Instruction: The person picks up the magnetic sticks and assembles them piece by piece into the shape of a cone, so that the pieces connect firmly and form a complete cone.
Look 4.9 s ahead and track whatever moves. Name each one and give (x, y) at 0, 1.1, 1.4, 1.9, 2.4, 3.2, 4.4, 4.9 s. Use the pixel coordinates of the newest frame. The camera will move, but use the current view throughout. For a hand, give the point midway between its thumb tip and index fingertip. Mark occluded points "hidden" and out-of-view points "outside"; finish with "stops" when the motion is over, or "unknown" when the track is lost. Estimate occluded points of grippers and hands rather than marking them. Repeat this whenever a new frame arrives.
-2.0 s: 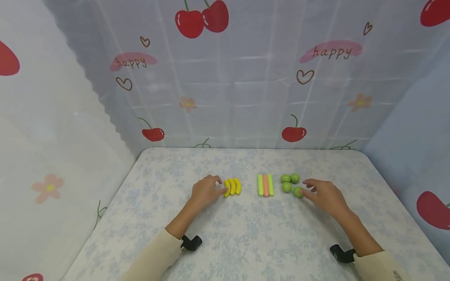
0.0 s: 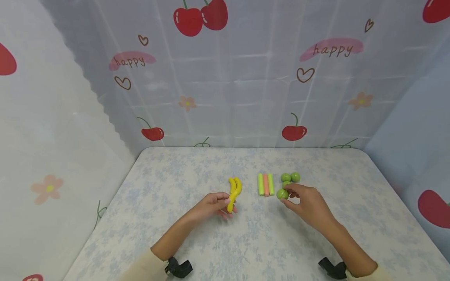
yellow curved magnetic stick: (231, 202) (240, 216) (238, 219) (236, 220) (235, 219) stops
yellow curved magnetic stick: (239, 185) (239, 185) (239, 185) (239, 185) (239, 185) (239, 185) (249, 187) (252, 193)
green magnetic ball: (282, 194) (253, 203) (248, 204) (242, 202) (240, 201) (239, 200) stops
left hand: (235, 201) (244, 214) (245, 215) (243, 213) (241, 212) stops
right hand: (284, 196) (254, 204) (249, 204) (245, 189) (242, 180) (241, 184) (248, 186) (250, 195)

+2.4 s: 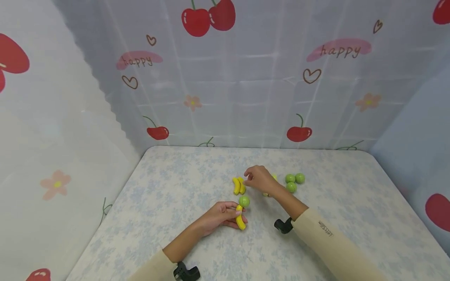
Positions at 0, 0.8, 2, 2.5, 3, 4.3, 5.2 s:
yellow curved magnetic stick: (239, 219) (239, 218) (239, 217) (239, 216) (240, 221) (243, 232) (243, 229)
yellow curved magnetic stick: (243, 186) (242, 185) (253, 187) (256, 193) (253, 197) (247, 204) (245, 200)
green magnetic ball: (244, 201) (243, 200) (243, 200) (240, 198) (239, 202) (235, 216) (234, 215)
right hand: (246, 181) (245, 184) (252, 186) (254, 196) (252, 199) (247, 200) (281, 177)

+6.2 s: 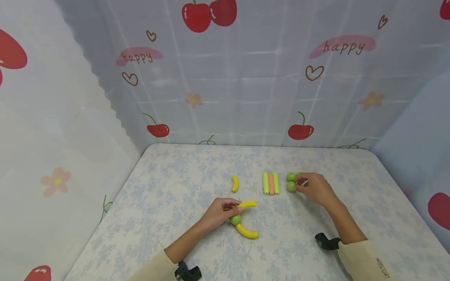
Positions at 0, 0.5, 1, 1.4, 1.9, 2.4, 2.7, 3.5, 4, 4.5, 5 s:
green magnetic ball: (291, 186) (290, 187) (289, 189) (284, 187) (271, 196) (261, 206) (259, 206) (258, 206) (255, 208) stops
right hand: (295, 185) (293, 188) (292, 189) (288, 188) (274, 198) (264, 207) (262, 208) (260, 208) (256, 208) (255, 205) (245, 185)

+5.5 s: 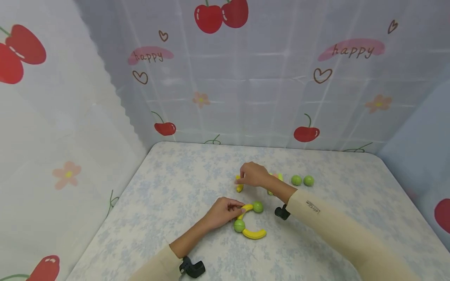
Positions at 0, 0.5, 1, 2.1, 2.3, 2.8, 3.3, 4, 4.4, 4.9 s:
yellow curved magnetic stick: (254, 235) (254, 235) (254, 236) (255, 236) (255, 235) (255, 235) (255, 235) (256, 235) (261, 235) (264, 237)
yellow curved magnetic stick: (240, 183) (240, 184) (242, 183) (263, 192) (268, 196) (276, 202) (277, 210) (274, 212) (272, 208) (269, 207)
green magnetic ball: (239, 226) (239, 226) (239, 226) (239, 226) (240, 225) (239, 225) (240, 225) (240, 226) (245, 231) (247, 235)
right hand: (241, 183) (243, 183) (243, 181) (263, 191) (268, 195) (276, 202) (275, 209) (272, 211) (270, 207) (270, 207)

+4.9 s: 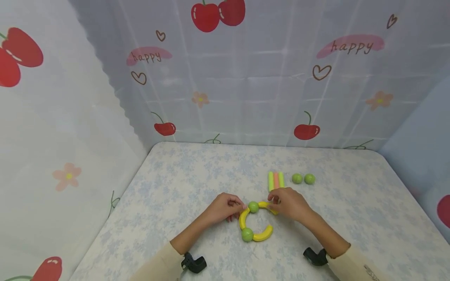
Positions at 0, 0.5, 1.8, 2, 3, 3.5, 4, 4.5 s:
yellow curved magnetic stick: (264, 236) (265, 235) (276, 225) (277, 225) (277, 221) stops
yellow curved magnetic stick: (243, 218) (243, 218) (254, 238) (257, 239) stops
yellow curved magnetic stick: (269, 206) (269, 206) (253, 208) (251, 210) stops
green magnetic ball: (247, 234) (248, 234) (272, 240) stops
green magnetic ball: (253, 207) (254, 207) (246, 220) (245, 224) stops
left hand: (247, 209) (258, 198) (255, 209) stops
right hand: (270, 206) (273, 224) (272, 224) (272, 223) (296, 178) (304, 174) (309, 180) (302, 181)

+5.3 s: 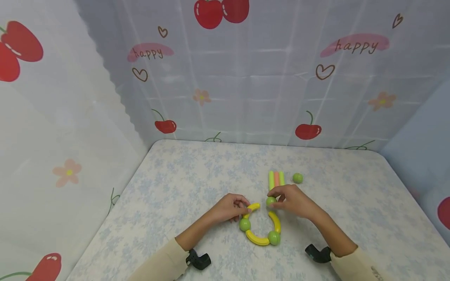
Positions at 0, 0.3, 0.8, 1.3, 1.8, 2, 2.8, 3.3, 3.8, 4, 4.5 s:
green magnetic ball: (271, 202) (267, 206) (265, 207) stops
right hand: (271, 202) (267, 206) (264, 207) (267, 210) (274, 216) (273, 213) (281, 192) (285, 181) (284, 181) (284, 182) (283, 177)

